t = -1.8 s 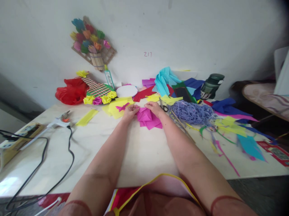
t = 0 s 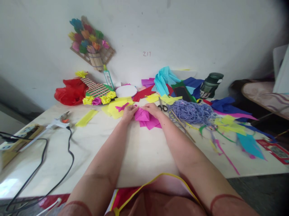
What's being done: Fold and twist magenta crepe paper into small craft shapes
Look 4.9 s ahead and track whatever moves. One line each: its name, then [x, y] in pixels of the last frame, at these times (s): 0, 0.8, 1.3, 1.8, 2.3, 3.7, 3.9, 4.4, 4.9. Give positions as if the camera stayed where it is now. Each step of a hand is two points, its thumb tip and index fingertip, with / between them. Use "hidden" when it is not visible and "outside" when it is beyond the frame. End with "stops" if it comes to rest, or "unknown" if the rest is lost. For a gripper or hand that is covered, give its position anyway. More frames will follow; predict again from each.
magenta crepe paper piece: [142, 114] [141, 110] [141, 109] [141, 110] [140, 109] [137, 107] stops
left hand: [140, 107]/[136, 110] [140, 108]/[138, 101] [139, 108]/[137, 99] [141, 110]/[141, 107] [139, 109]/[139, 106] [137, 109]/[136, 106] [135, 107]/[136, 107] [136, 108]/[137, 107] [139, 109]/[139, 107]
right hand: [141, 108]/[145, 111] [142, 105]/[144, 109] [142, 104]/[144, 107] [143, 105]/[143, 106] [142, 107]/[142, 100] [137, 112]/[137, 111] [138, 110]/[139, 111] [138, 108]/[142, 110] [139, 109]/[142, 110]

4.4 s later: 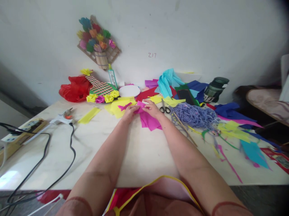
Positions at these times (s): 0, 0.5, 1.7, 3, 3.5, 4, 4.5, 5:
left hand: [139, 108]/[140, 107] [142, 109]/[141, 108] [143, 110]/[142, 109] [141, 108]/[140, 103] [142, 112]/[142, 105] [146, 111]/[142, 110] [145, 110]/[143, 110] [141, 107]/[138, 109]
right hand: [141, 108]/[144, 111] [142, 109]/[144, 111] [143, 113]/[144, 107] [145, 108]/[148, 109] [147, 106]/[150, 108] [146, 107]/[149, 109] [145, 109]/[146, 109] [144, 105]/[146, 107]

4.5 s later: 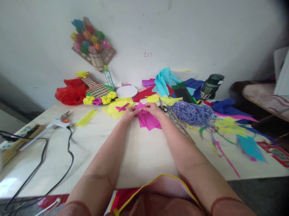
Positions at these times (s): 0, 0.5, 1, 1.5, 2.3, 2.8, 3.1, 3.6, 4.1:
left hand: [142, 110]/[141, 110] [138, 108]/[136, 110] [137, 106]/[136, 108] [138, 106]/[136, 109] [138, 107]/[137, 110] [142, 110]/[139, 112] [141, 110]/[140, 111] [141, 110]/[140, 109] [139, 110]/[139, 108]
right hand: [142, 109]/[144, 109] [141, 105]/[143, 107] [137, 110]/[139, 111] [138, 111]/[139, 111] [140, 107]/[143, 108] stops

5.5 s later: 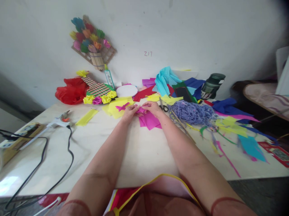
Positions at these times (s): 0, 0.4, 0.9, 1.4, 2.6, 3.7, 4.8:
right hand: [141, 108]/[143, 106] [140, 107]/[143, 107] [144, 100]/[143, 106] [146, 109]/[143, 107] [145, 109]/[142, 107] [141, 106]/[144, 108] [142, 108]/[143, 108]

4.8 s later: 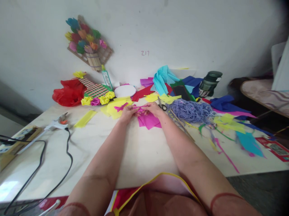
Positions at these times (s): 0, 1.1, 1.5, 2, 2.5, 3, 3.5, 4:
left hand: [140, 109]/[138, 109] [137, 109]/[138, 106] [136, 109]/[138, 107] [135, 110]/[137, 108] [135, 106]/[136, 107] [141, 109]/[138, 112] [139, 108]/[136, 111] [139, 107]/[136, 111]
right hand: [140, 108]/[142, 108] [144, 108]/[143, 106] [144, 108]/[143, 106] [144, 103]/[143, 107] [141, 107]/[141, 106] [141, 105]/[141, 106] [145, 102]/[143, 105] [145, 106]/[144, 107]

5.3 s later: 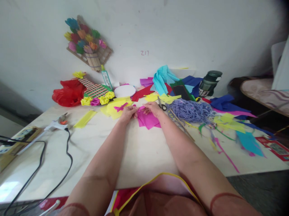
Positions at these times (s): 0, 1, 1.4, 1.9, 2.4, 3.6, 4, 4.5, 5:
magenta crepe paper piece: [141, 108] [141, 110] [141, 107] [140, 106] [140, 107] [139, 110] [138, 107] [137, 106] [136, 103]
left hand: [140, 108]/[137, 111] [141, 109]/[138, 112] [138, 105]/[136, 110] [134, 103]/[134, 107] [136, 104]/[136, 107] [142, 109]/[139, 111] [137, 104]/[135, 108] [132, 102]/[131, 106] [135, 102]/[134, 106]

